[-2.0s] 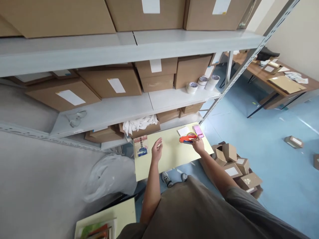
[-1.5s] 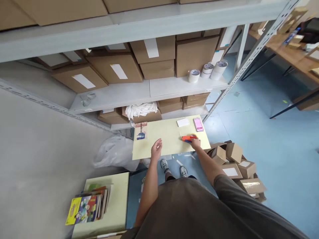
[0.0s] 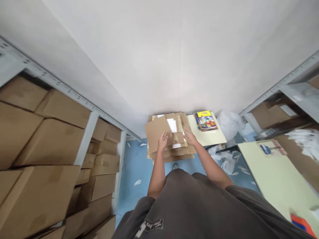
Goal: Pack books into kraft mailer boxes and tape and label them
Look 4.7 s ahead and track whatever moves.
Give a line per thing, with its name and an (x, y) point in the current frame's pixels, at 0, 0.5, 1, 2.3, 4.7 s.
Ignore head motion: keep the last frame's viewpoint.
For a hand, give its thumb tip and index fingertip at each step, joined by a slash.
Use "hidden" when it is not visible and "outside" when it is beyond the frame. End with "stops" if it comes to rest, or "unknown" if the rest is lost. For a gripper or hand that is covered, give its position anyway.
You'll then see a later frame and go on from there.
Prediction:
kraft mailer box: (158, 133) (153, 135) (169, 123) outside (297, 173)
left hand: (168, 136)/(166, 131) (146, 147)/(146, 146) (156, 139)/(155, 131) (299, 168)/(301, 161) (296, 164)/(294, 154)
right hand: (183, 136)/(182, 129) (165, 143)/(162, 137) (183, 132)/(184, 126) outside outside/(318, 189)

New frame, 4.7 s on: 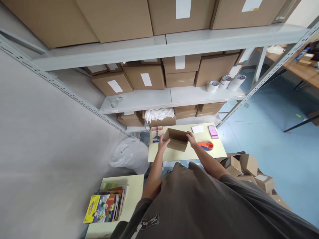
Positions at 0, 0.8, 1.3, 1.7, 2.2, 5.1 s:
left hand: (170, 139)/(164, 133) (173, 143)/(170, 136) (175, 142)/(173, 138) (173, 140)/(171, 136) (173, 139)/(169, 129) (171, 137)/(169, 135)
right hand: (185, 134)/(186, 130) (186, 137)/(187, 132) (185, 142)/(186, 135) (183, 141)/(186, 137) (184, 138)/(193, 132) (187, 136)/(188, 138)

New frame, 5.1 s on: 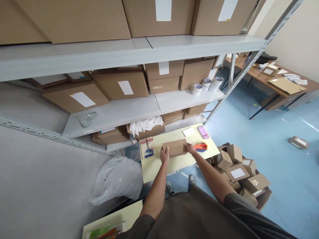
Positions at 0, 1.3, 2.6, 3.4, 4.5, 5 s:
orange and blue tape dispenser: (200, 147) (199, 146) (185, 142) (186, 143) (175, 145) (172, 145)
left hand: (167, 148)/(164, 146) (168, 146)/(163, 147) (169, 145)/(160, 146) (173, 142)/(172, 143) (159, 149)/(159, 147) unknown
right hand: (183, 144)/(184, 145) (200, 150)/(199, 148) (186, 145)/(187, 142) (187, 146)/(187, 143) (175, 147)/(181, 145) (172, 148)/(178, 145)

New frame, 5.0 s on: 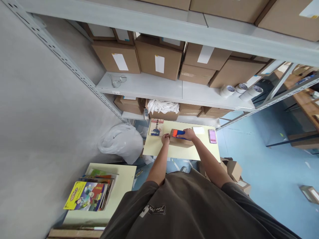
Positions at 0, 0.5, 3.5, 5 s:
orange and blue tape dispenser: (178, 133) (178, 134) (207, 150) (207, 150)
kraft mailer box: (180, 141) (179, 141) (184, 127) (184, 127)
right hand: (177, 136)/(183, 136) (177, 136)/(183, 136) (193, 148)/(194, 142) (189, 138)/(191, 131)

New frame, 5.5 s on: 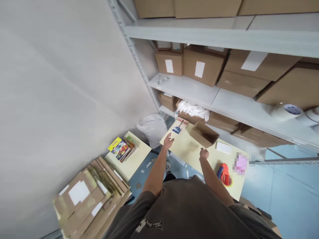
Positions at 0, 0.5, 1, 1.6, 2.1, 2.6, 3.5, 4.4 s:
white foam wrap sheet: hidden hidden hidden hidden (142, 124) (146, 115) (187, 148) (183, 145)
left hand: (174, 138)/(171, 133) (139, 131)/(135, 128) (139, 125)/(137, 122) (143, 127)/(142, 124) (141, 126)/(139, 123) (138, 124)/(140, 121) (175, 151)/(179, 149) (176, 154)/(179, 147)

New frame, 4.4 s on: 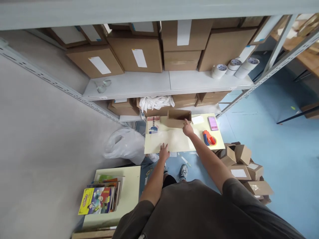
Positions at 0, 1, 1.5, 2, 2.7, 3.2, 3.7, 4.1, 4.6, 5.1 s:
white foam wrap sheet: (169, 140) (177, 141) (177, 141) (177, 141) (178, 140) (178, 141) (178, 141) (178, 141) (167, 138) (169, 134)
white book with red and blue cover: (153, 125) (148, 126) (144, 128) (159, 140) (157, 139) (161, 135) (167, 139) (168, 140) (158, 139) (169, 134)
left hand: (168, 152)/(167, 144) (145, 132)/(146, 131) (138, 134)/(139, 131) (153, 145)/(149, 142) (152, 144)/(152, 144) (161, 145)/(162, 141) (171, 153)/(173, 145) (163, 145)/(163, 141) (155, 142)/(154, 141) (177, 138)/(174, 136)
right hand: (184, 128)/(182, 123) (155, 131)/(153, 128) (150, 130)/(151, 125) (164, 142)/(165, 139) (159, 148)/(159, 142) unknown

